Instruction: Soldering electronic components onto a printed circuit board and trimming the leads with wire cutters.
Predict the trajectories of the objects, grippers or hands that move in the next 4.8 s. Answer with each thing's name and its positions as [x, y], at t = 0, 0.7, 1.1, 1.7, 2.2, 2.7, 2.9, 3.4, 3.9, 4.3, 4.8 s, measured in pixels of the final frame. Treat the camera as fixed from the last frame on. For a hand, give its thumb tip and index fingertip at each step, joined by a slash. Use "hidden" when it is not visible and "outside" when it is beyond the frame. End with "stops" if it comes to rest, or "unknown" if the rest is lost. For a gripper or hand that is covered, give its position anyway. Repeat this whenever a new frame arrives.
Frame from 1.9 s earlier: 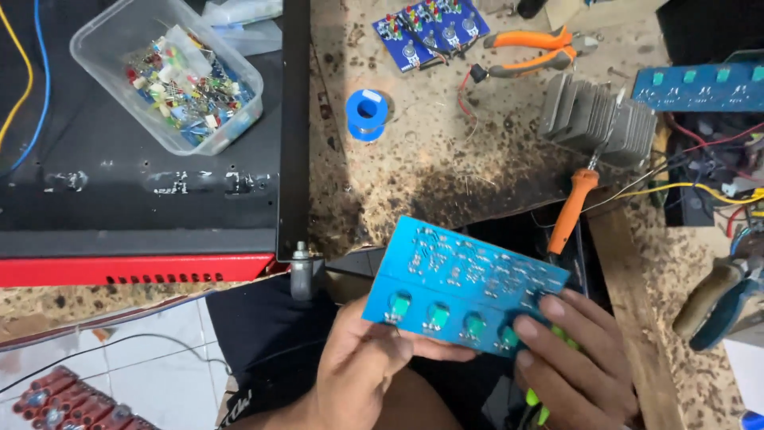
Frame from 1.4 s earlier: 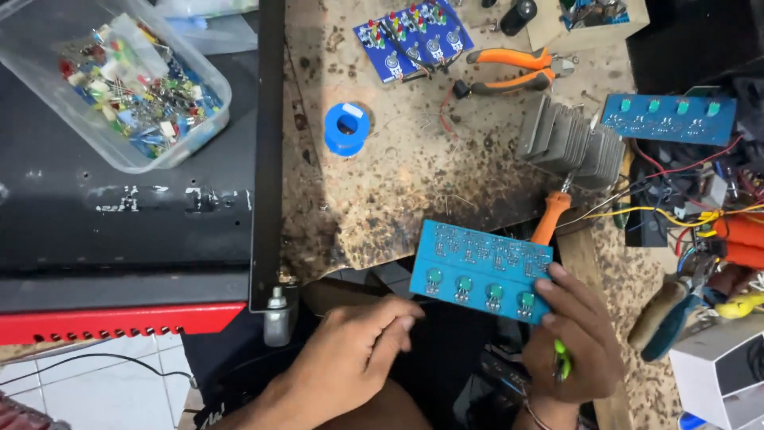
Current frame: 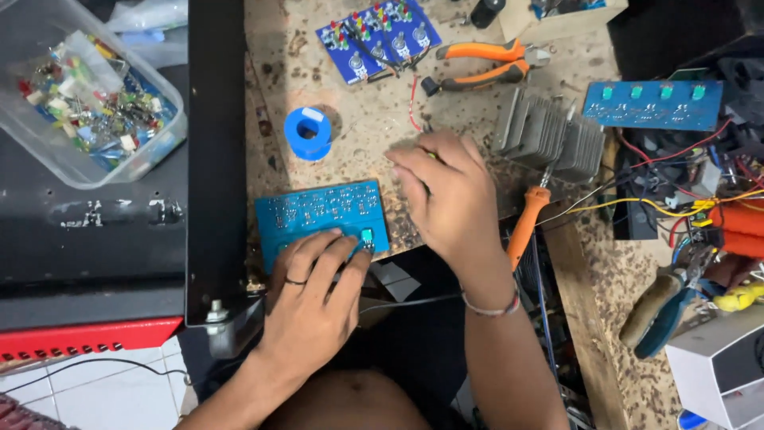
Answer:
blue circuit board with four green potentiometers: [322, 223] [325, 232] [324, 233] [325, 233] [324, 233] [324, 233] [326, 231] [326, 231] [347, 225] stops
green-handled wire cutters: [432, 155] [451, 173] stops
orange-handled soldering iron: [538, 193] [538, 193] [538, 193] [538, 193] [538, 193] [538, 193] [538, 193] [538, 193] [538, 193] [611, 229] [494, 333]
left hand: [360, 270]/[369, 252] [361, 279]/[366, 264] [360, 275]/[367, 262] [359, 277]/[366, 262] [360, 278]/[365, 263] [362, 280]/[365, 263] [363, 261]/[363, 240] [383, 258]/[384, 251] [375, 267]/[378, 261] [373, 260]/[382, 255] [377, 255]/[377, 252]
right hand: [402, 165]/[389, 155] [382, 174]/[385, 179] [428, 128]/[409, 124] [394, 124]/[394, 127] [384, 142]/[388, 135] [412, 111]/[414, 117] [417, 125]/[414, 137] [417, 243]/[405, 239] [537, 245]/[515, 215] [609, 262]/[633, 257] [524, 370]/[531, 351]

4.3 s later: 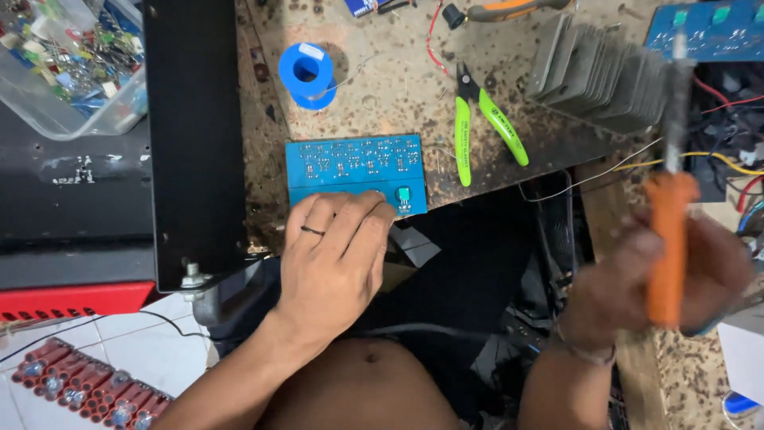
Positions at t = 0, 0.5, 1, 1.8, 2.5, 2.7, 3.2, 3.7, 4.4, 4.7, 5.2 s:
orange-handled soldering iron: [672, 185] [517, 301] [508, 308] [503, 304] [502, 303] [505, 304] [507, 304] [504, 306] [510, 305] [514, 303] [516, 302]
left hand: [380, 218]/[391, 212] [386, 213]/[387, 210] [388, 217]/[388, 211] [390, 212]/[388, 212] [391, 210]/[389, 210] [389, 210]/[388, 210] [389, 208]/[391, 209] stops
right hand: [667, 224]/[701, 218] [551, 344]/[560, 323] [545, 342]/[551, 328] [540, 344]/[547, 325] [537, 338]/[546, 323] [541, 342]/[548, 323] [545, 343]/[552, 323] [541, 343]/[547, 327] [548, 341]/[554, 322] [552, 340]/[559, 326] [555, 341]/[558, 324]

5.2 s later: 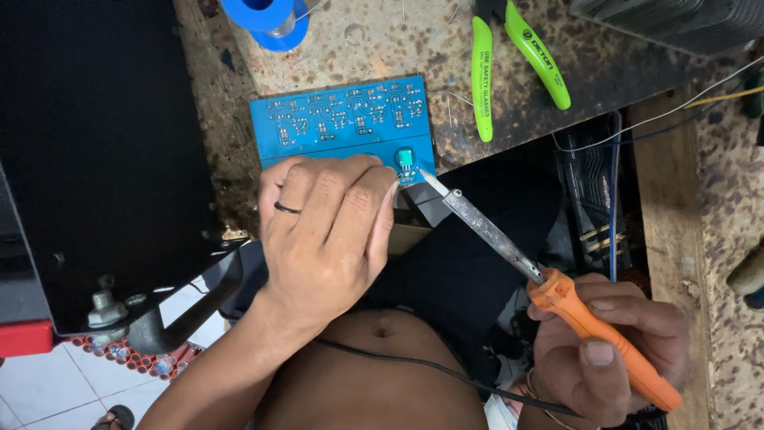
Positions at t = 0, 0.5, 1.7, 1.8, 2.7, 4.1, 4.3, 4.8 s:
orange-handled soldering iron: [549, 288] [565, 284] [575, 252] [578, 218] [458, 147] [465, 145] [464, 146] [469, 138]
left hand: [390, 178]/[391, 176] [404, 186]/[390, 162] [404, 168]/[399, 174] [401, 175]/[397, 170] [398, 184]/[404, 150] [397, 169]/[410, 147] [393, 166]/[410, 147] [385, 197]/[399, 139]
right hand: [598, 337]/[600, 311] [610, 334]/[614, 303] [634, 353]/[639, 285] [564, 284]/[508, 232] [420, 185]/[443, 206] [428, 185]/[458, 209] [426, 186]/[456, 206] [441, 185]/[467, 197]

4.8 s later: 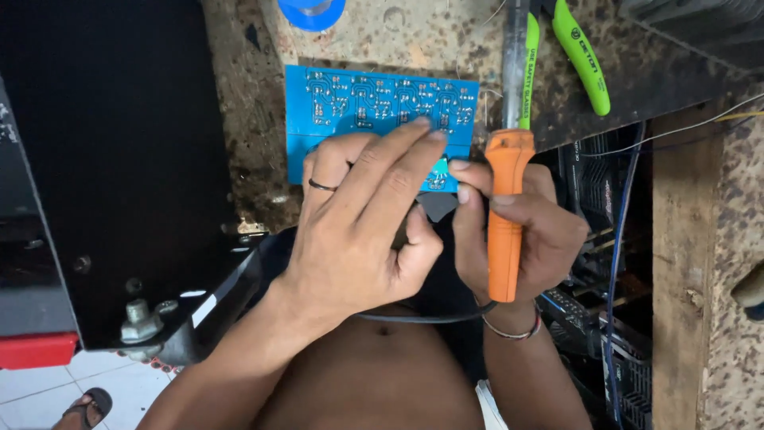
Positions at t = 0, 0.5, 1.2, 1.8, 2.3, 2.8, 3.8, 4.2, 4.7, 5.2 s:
orange-handled soldering iron: [510, 143] [505, 147] [510, 147] [513, 144] [513, 142] [544, 148] [533, 149] [532, 150] [530, 150] [507, 154]
left hand: [421, 201]/[441, 140] [416, 181]/[434, 158] [413, 196]/[421, 176] [416, 164]/[419, 164] [420, 178]/[435, 168] [429, 173]/[427, 172] [413, 147]/[453, 150] [443, 163]/[447, 153] [446, 157]/[456, 151] [442, 161]/[446, 157]
right hand: [473, 190]/[505, 205] [465, 188]/[499, 210] [459, 200]/[493, 210] [465, 190]/[489, 206] [468, 187]/[487, 202] [466, 189]/[510, 216] [467, 189]/[503, 213] [468, 190]/[504, 213] [467, 189]/[503, 213] [469, 188]/[491, 216]

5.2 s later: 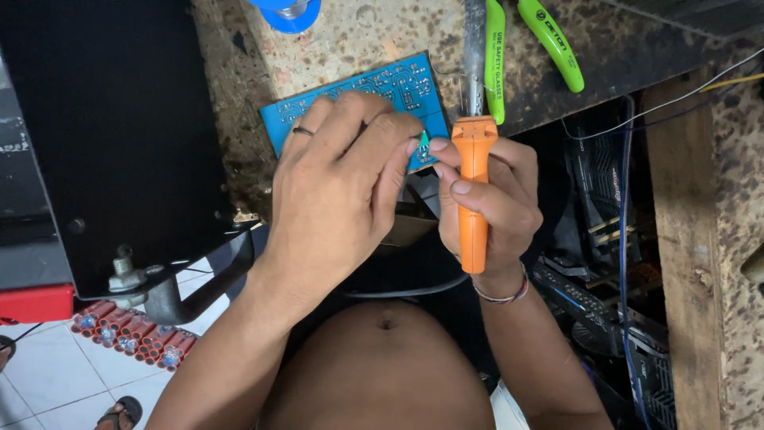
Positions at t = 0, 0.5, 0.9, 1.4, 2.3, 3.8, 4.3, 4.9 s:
orange-handled soldering iron: [475, 129] [471, 131] [492, 129] [598, 174] [648, 236] [536, 280] stops
left hand: [409, 136]/[415, 135] [413, 133]/[418, 136] [378, 140]/[410, 110] [418, 69]/[451, 43] [463, 57]/[489, 46] [403, 151]/[393, 154] [401, 150]/[397, 157] [398, 147]/[398, 160]
right hand: [445, 166]/[463, 188] [450, 166]/[462, 192] [459, 168]/[472, 189] [535, 217]/[555, 235] [604, 312]/[631, 304] [588, 329]/[583, 305] stops

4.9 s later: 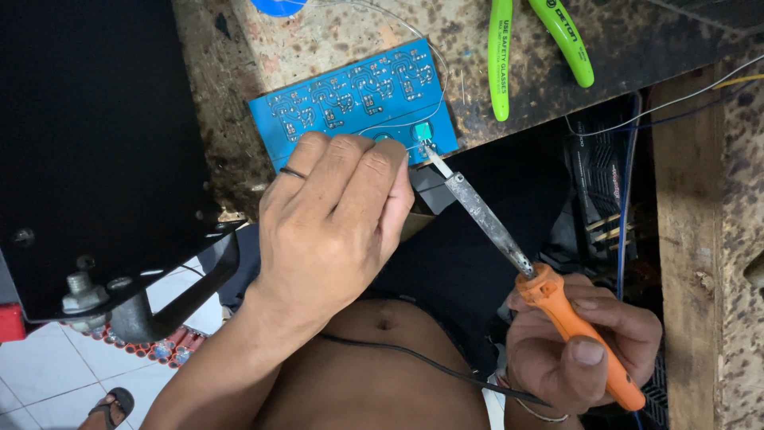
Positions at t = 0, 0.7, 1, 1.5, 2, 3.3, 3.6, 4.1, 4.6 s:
left hand: [394, 145]/[394, 159] [385, 143]/[393, 162] [397, 146]/[395, 157] [398, 145]/[397, 156] [387, 137]/[396, 160] [399, 140]/[406, 145] [393, 138]/[405, 145] [398, 136]/[406, 145] [402, 143]/[411, 137]
right hand: [588, 336]/[581, 309] [590, 338]/[583, 311] [589, 336]/[582, 309] [594, 337]/[585, 309] [591, 336]/[586, 311] [588, 345]/[586, 312] [589, 343]/[586, 307] [597, 352]/[593, 319] [591, 343]/[590, 310]

